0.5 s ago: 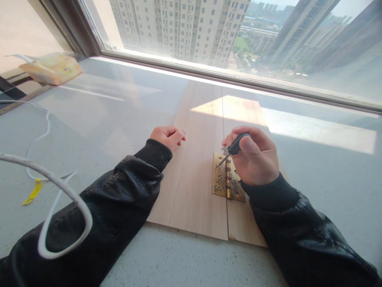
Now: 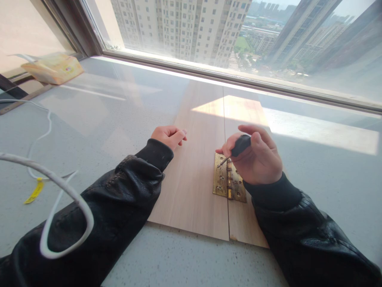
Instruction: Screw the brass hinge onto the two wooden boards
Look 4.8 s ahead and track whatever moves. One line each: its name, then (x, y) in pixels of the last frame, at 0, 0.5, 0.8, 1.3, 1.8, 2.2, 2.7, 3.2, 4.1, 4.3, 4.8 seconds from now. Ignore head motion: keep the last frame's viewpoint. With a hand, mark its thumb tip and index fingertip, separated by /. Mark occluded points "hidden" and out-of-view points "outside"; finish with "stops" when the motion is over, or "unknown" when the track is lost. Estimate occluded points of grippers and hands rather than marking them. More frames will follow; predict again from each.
black-handled screwdriver: (238, 147) (236, 149) (235, 147) (235, 147) (236, 146) (242, 146) (237, 146) (238, 147) (253, 146) (269, 149) (229, 164)
right hand: (252, 135)/(242, 129) (243, 143)/(243, 134) (246, 140)/(239, 134) (249, 135)/(238, 131) (246, 138)/(241, 131) (264, 131)/(240, 135) (256, 132)/(242, 132) (241, 140)/(238, 130) (285, 117)/(250, 137) (242, 141)/(240, 158) (223, 164)/(227, 168)

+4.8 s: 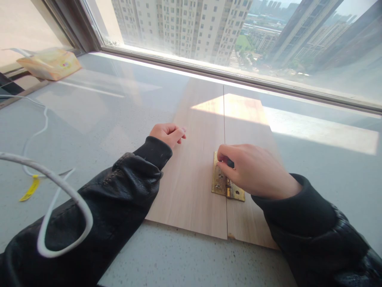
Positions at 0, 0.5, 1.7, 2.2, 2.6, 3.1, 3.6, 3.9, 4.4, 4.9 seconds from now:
black-handled screwdriver: (229, 163) (257, 148) (252, 161) (233, 176) (234, 187) (240, 183) (243, 187) (244, 187) (244, 191) (246, 188)
small metal screw: (218, 163) (239, 151) hidden hidden hidden hidden hidden hidden hidden hidden
left hand: (187, 127)/(184, 138) (186, 127)/(184, 138) (187, 127)/(184, 138) (187, 127)/(184, 138) (186, 127)/(184, 138) (207, 149)/(201, 149) (234, 192)/(257, 178) (245, 197)/(249, 181) (251, 198)/(274, 197) (263, 196)/(248, 180)
right hand: (222, 162)/(226, 167) (243, 152)/(239, 154) (245, 141)/(245, 142) (227, 164)/(232, 164) (230, 193)/(232, 174) (252, 182)/(242, 174) (248, 192)/(254, 180) (247, 193)/(253, 196) (248, 193)/(252, 180) (252, 194)/(256, 176)

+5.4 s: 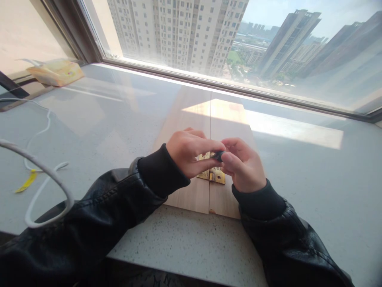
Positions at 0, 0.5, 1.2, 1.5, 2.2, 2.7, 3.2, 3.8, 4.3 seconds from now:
left hand: (224, 162)/(224, 155) (220, 163)/(225, 155) (222, 164)/(225, 156) (224, 165)/(222, 155) (229, 165)/(218, 157) (222, 165)/(222, 156) (221, 163)/(221, 154) (219, 162)/(224, 152) (221, 166)/(216, 156)

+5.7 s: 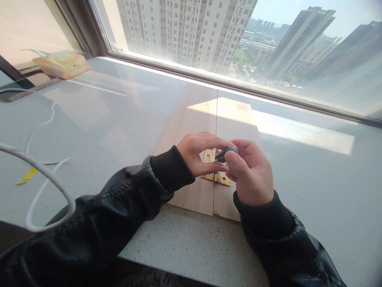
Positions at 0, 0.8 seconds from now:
left hand: (228, 166)/(233, 155) (229, 166)/(241, 149)

